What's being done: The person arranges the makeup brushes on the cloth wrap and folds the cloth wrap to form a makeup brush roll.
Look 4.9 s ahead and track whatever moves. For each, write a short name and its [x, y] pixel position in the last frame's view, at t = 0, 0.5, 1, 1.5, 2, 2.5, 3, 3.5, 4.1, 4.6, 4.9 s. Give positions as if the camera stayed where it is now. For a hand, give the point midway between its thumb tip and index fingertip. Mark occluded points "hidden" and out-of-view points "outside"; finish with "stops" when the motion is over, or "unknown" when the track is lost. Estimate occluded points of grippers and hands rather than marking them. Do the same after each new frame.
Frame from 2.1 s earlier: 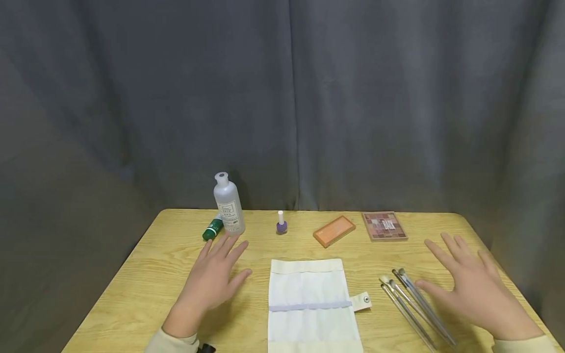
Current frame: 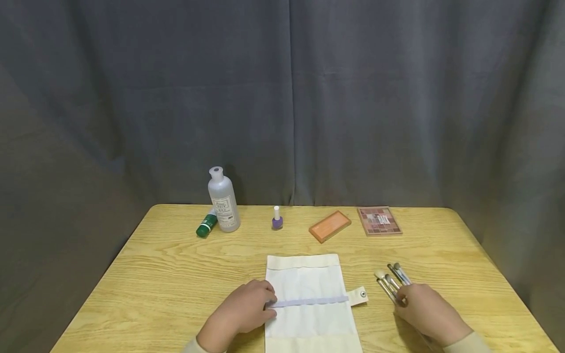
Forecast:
thin makeup brush with small dark tip: [395, 304] [391, 306] [386, 279] [332, 262] [291, 261] [276, 263] [274, 279] [273, 282] [275, 283] stops
left hand: [277, 303] [275, 302] [275, 301] [272, 304] [272, 301] [272, 302] [277, 303] [281, 302] [282, 306] [286, 302] [290, 298]
right hand: [388, 301] [384, 302] [377, 269] [329, 237] [295, 236] [279, 242] [277, 256] [276, 267] [274, 278] [279, 274] [285, 268]

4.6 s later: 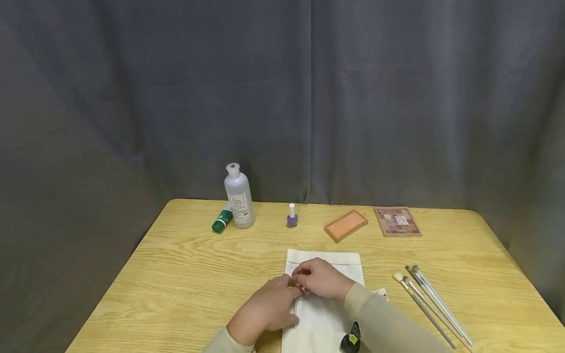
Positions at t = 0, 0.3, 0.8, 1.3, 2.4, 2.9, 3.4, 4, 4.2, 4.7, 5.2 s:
thin makeup brush with small dark tip: [292, 281] [295, 281] [300, 279] [305, 278] [305, 278] [305, 278] [305, 278] [305, 278] [305, 278] hidden hidden
fan makeup brush with cream bristles: [426, 311] [426, 311] [426, 311] [426, 311] [424, 300] [419, 284] [380, 258] [326, 258] [323, 257] [318, 261] [318, 266]
left hand: [301, 300] [304, 297] [307, 297] [315, 299] stops
right hand: [293, 272] [300, 266] [370, 264] [405, 286] [408, 295] [396, 271] [371, 223] [326, 230] [324, 229] [317, 235] [314, 241]

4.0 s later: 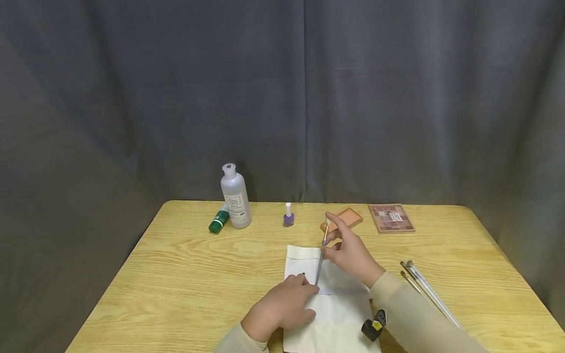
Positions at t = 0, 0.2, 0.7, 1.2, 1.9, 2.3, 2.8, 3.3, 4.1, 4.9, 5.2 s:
fan makeup brush with cream bristles: [322, 251] [320, 251] [314, 255] [315, 260] [318, 285] [321, 296] [322, 303] [335, 283] stops
left hand: [316, 294] [315, 293] [315, 295] [316, 294] [317, 295] [318, 297] [318, 297] [320, 295] [325, 295] [330, 298] [330, 298]
right hand: [323, 228] [320, 227] [313, 233] [310, 239] [309, 258] [309, 271] [310, 275] [333, 273] [403, 274] [416, 287] [415, 289]

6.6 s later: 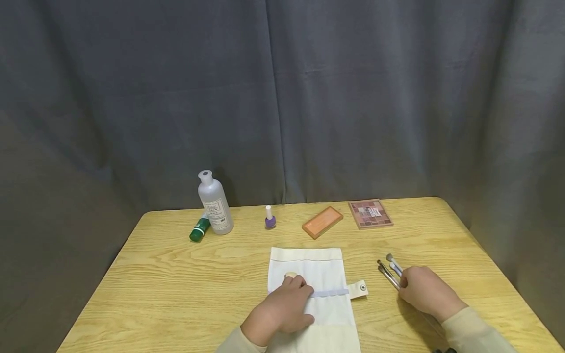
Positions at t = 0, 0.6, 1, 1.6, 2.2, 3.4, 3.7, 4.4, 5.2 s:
makeup brush with rounded gray bristles: [397, 287] [396, 288] [392, 286] [354, 266] [314, 266] [308, 255] [306, 255] [305, 272] [302, 293]
right hand: [394, 284] [392, 287] [383, 277] [356, 248] [317, 252] [310, 232] [310, 234] [308, 250] [305, 272]

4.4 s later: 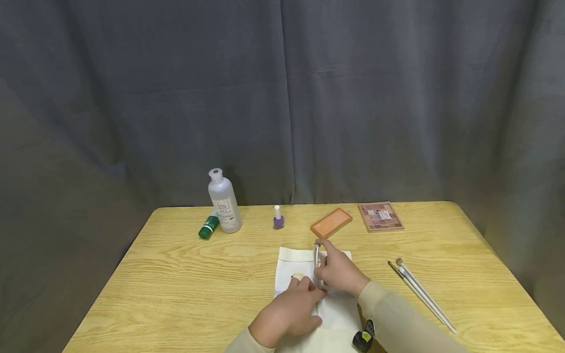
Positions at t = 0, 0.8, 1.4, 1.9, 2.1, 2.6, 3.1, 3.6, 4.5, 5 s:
makeup brush with rounded gray bristles: [317, 275] [314, 295] [316, 282] stops
slim makeup brush with dark ferrule: [415, 292] [415, 292] [415, 292] [415, 292] [415, 292] [415, 292] [420, 295] [417, 297] [406, 291] [376, 262]
right hand: [316, 251] [313, 273] [326, 271] [360, 272] [375, 269] [406, 277] [408, 287] [408, 289] [401, 291] [367, 251]

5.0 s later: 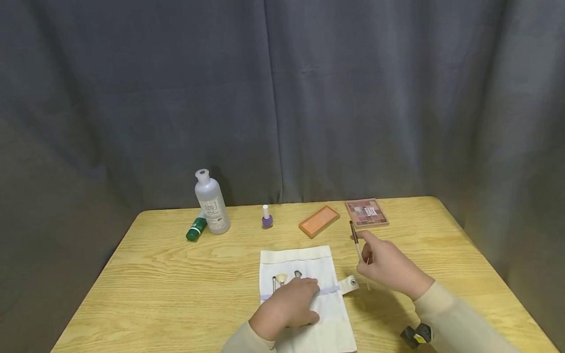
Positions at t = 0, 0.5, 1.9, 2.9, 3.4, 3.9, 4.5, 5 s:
slim makeup brush with dark ferrule: [360, 256] [330, 249] [312, 262] [310, 269] [313, 283] [316, 295] [317, 299] [318, 302]
right hand: [354, 247] [327, 246] [309, 250] [304, 249] [303, 257] [306, 270] [314, 271] [351, 262]

